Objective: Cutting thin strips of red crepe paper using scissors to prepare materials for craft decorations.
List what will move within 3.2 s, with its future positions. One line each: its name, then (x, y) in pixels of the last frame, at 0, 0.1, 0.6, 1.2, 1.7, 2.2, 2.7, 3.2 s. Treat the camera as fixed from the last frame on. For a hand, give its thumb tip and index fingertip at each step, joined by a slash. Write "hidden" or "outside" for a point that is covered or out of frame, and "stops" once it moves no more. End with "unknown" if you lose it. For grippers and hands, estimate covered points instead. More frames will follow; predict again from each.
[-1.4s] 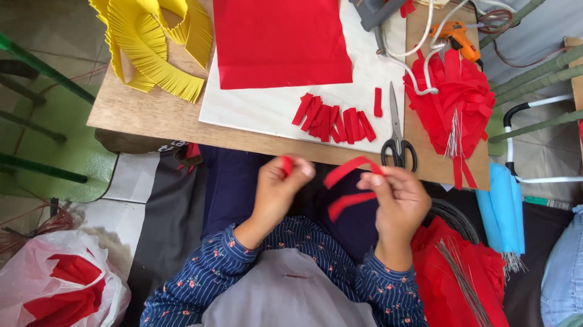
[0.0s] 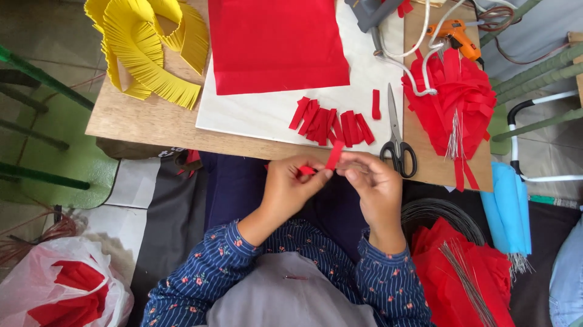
thin red crepe paper strip: (332, 159) (332, 166) (329, 201) (324, 177) (328, 181) (321, 182) (327, 182) (329, 183)
left hand: (328, 172)/(324, 169) (330, 176)/(327, 173) (309, 163)/(318, 167) (326, 175)/(327, 169) (333, 178)/(339, 170) (324, 170)/(323, 163) (331, 175)/(333, 171) (331, 179)/(332, 172)
right hand: (343, 167)/(342, 154) (342, 165)/(344, 156) (358, 188)/(360, 184) (332, 169)/(335, 166) (335, 168)/(335, 161) (332, 189)/(332, 183) (334, 178)/(341, 173) (337, 176)/(346, 172)

